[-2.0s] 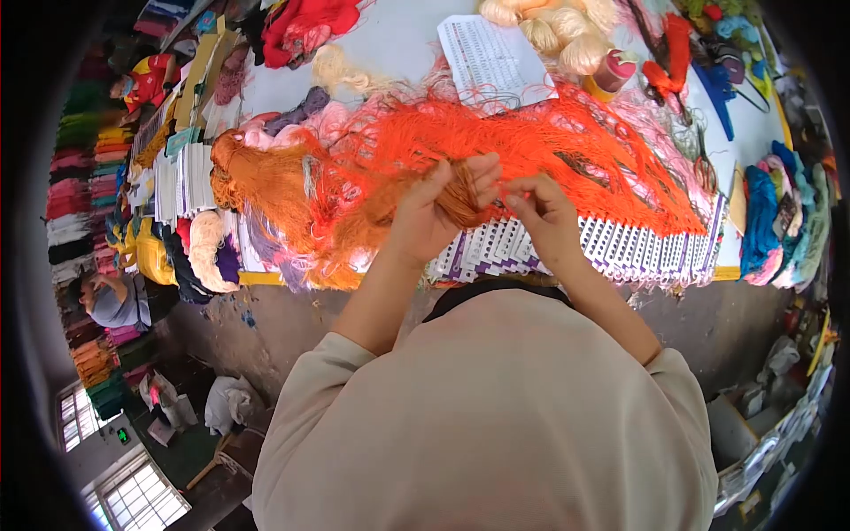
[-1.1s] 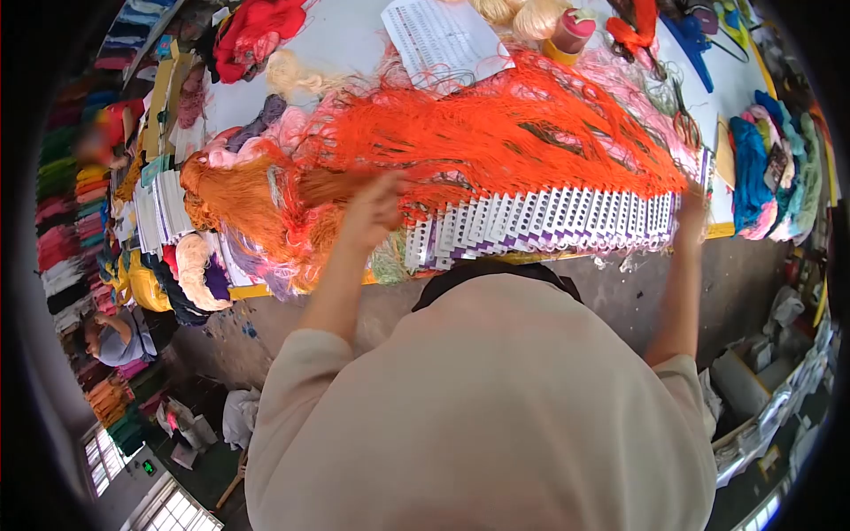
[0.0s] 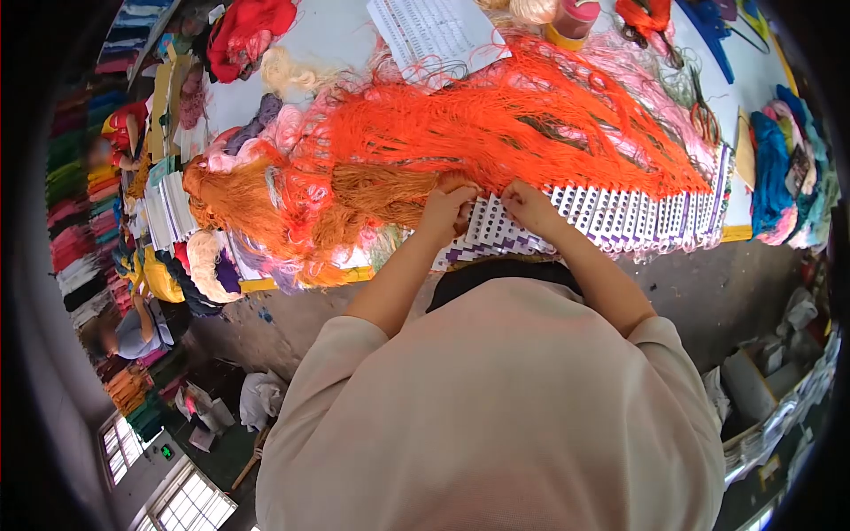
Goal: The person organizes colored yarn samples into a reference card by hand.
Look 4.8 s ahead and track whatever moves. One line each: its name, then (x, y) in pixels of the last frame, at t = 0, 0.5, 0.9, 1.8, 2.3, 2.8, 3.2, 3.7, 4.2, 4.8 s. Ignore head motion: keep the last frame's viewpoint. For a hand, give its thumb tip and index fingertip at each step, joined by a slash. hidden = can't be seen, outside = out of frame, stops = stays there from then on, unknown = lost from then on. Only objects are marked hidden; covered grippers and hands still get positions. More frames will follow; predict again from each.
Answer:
golden-brown yarn bundle: (396, 192) (384, 194) (346, 197) (365, 219) (360, 187) (384, 206) (382, 209) (388, 209) (395, 201) (408, 197)
left hand: (474, 192)/(478, 194) (472, 202)/(470, 208) (320, 159)/(342, 157) (450, 187)/(475, 181) (302, 172)/(314, 168) (481, 198)/(504, 204) (490, 193)/(501, 195) (491, 195)/(501, 196) (505, 197)/(506, 186) (387, 164)/(392, 149)
right hand: (506, 203)/(506, 202) (496, 215)/(502, 202) (494, 220)/(501, 206) (481, 209)/(480, 211) (700, 195)/(693, 193) (532, 193)/(528, 194) (506, 205)/(503, 206) (519, 207)/(517, 207) (522, 209)/(521, 210) (633, 166)/(626, 167)

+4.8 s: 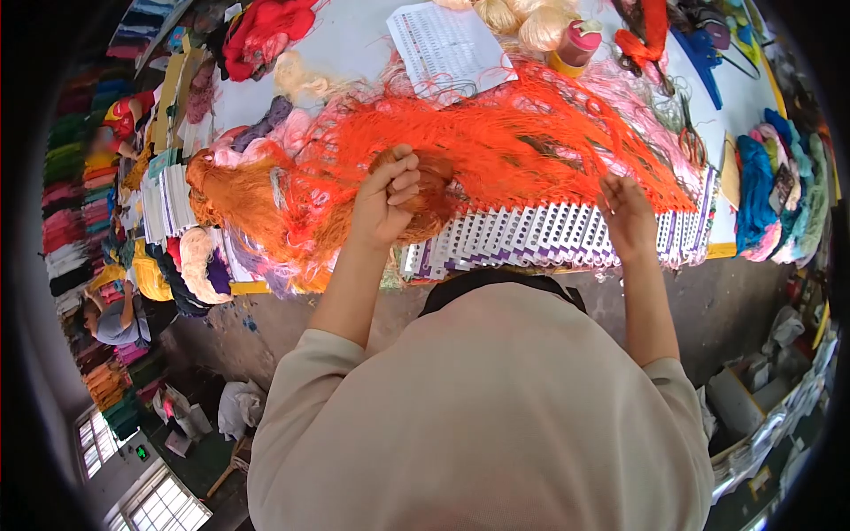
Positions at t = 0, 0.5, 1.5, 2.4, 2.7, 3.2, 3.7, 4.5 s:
golden-brown yarn bundle: (422, 196) (434, 199) (402, 201) (373, 195) (380, 195) (350, 217) (322, 223) (287, 206)
left hand: (406, 164)/(411, 151) (406, 167)/(429, 153) (388, 176)/(420, 160) (371, 175)/(406, 155) (366, 169)/(418, 151) (399, 197)/(428, 171) (353, 215)/(371, 195) (320, 180)/(331, 176)
right hand: (625, 181)/(619, 181) (592, 184)/(589, 192) (535, 190)/(536, 185) (441, 192)/(434, 191) (455, 194)/(451, 196) (453, 199)/(455, 194) (444, 234)/(442, 232) (670, 223)/(668, 216)

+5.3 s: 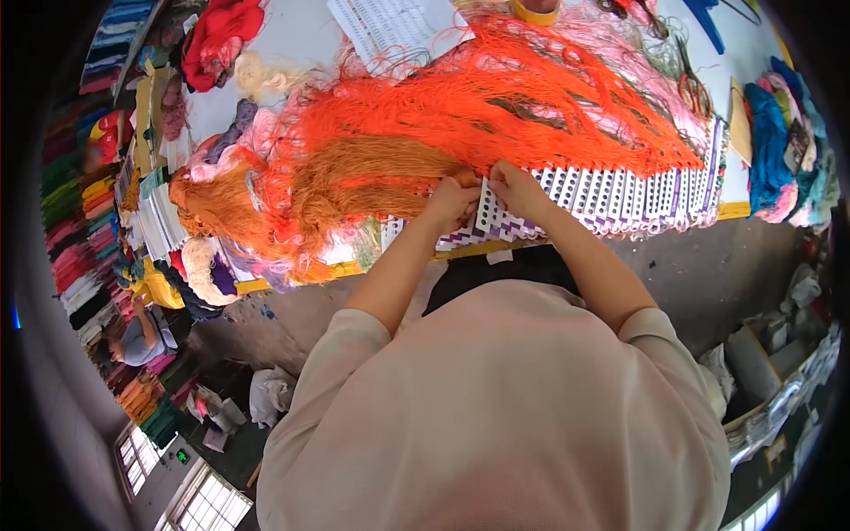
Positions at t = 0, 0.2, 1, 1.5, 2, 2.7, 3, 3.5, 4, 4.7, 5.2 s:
golden-brown yarn bundle: (379, 170) (374, 170) (364, 179) (285, 219) (330, 233) (351, 224) (321, 193) (371, 192) (378, 188) (388, 185) (381, 187)
white and purple punched sample card: (487, 208) (484, 208) (477, 218) (471, 216) hidden hidden hidden hidden hidden hidden hidden
left hand: (485, 190)/(487, 191) (477, 184)/(478, 183) (474, 196)/(476, 188) (245, 178)/(269, 160) (308, 206)/(361, 156) (334, 190)/(390, 166) (247, 195)/(254, 186) (457, 185)/(463, 190) (492, 188)/(495, 191) (477, 177)/(478, 174) (491, 189)/(487, 190)
right hand: (491, 184)/(496, 183) (491, 186)/(495, 187) (478, 194)/(486, 187) (476, 202)/(485, 190) (385, 218)/(386, 205) (508, 172)/(507, 171) (764, 179)/(765, 192) (572, 168)/(569, 167) (503, 185)/(507, 185) (507, 185)/(510, 184) (500, 201)/(505, 188)

